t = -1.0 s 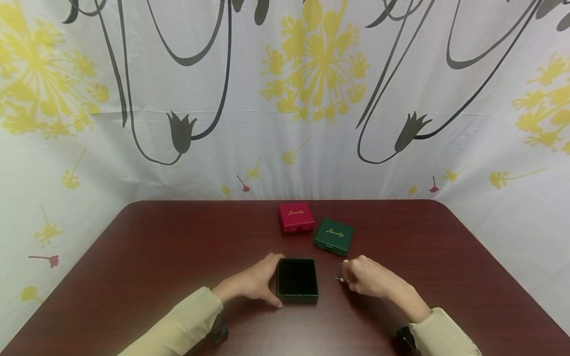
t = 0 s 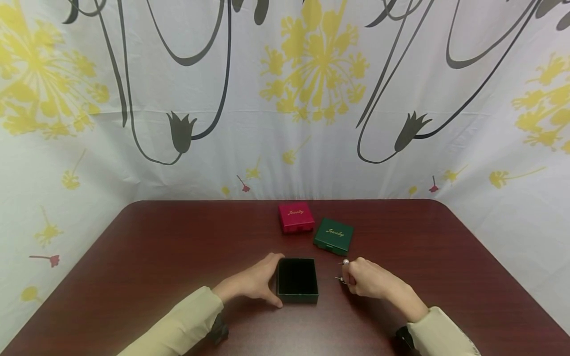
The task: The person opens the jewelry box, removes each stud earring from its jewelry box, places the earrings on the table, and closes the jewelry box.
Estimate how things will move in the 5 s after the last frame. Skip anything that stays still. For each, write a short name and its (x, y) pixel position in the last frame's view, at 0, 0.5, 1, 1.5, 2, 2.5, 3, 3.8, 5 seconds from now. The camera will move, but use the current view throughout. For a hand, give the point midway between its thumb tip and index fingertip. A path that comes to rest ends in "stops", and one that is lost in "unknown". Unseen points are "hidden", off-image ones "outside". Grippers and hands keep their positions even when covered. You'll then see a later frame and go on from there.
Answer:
green jewelry box lid: (334, 235) (334, 235) (334, 235) (334, 235) (334, 235) (333, 235) (333, 234) (333, 237) (326, 244)
right hand: (356, 283) (353, 285) (350, 277) (348, 256) (344, 240) (344, 238) (345, 238) (346, 239) (338, 248)

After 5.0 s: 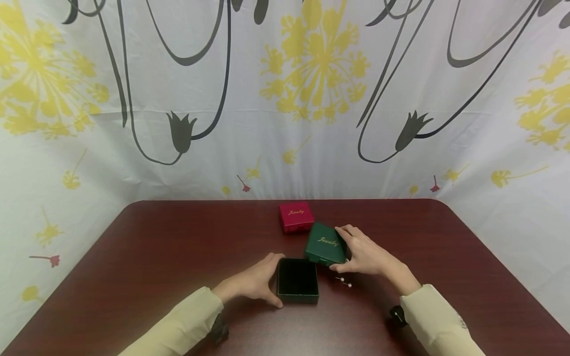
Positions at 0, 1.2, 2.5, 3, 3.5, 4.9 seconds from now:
green jewelry box lid: (326, 244) (300, 270) (297, 274) stops
right hand: (339, 248) (312, 271) (310, 276) stops

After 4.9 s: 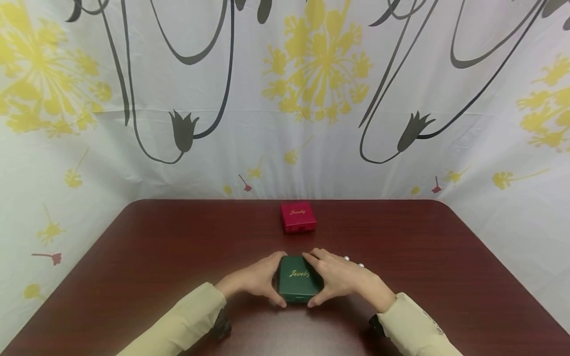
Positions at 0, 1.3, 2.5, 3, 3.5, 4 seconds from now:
green jewelry box lid: (298, 277) (300, 278) (280, 260) (259, 239) (251, 229) (250, 225)
green jewelry box base: (297, 299) (299, 299) (281, 280) (260, 256) (253, 244) (253, 239)
left hand: (294, 281) (294, 283) (275, 265) (255, 246) (248, 236) (246, 233)
right hand: (310, 279) (313, 280) (294, 261) (276, 240) (269, 232) (269, 229)

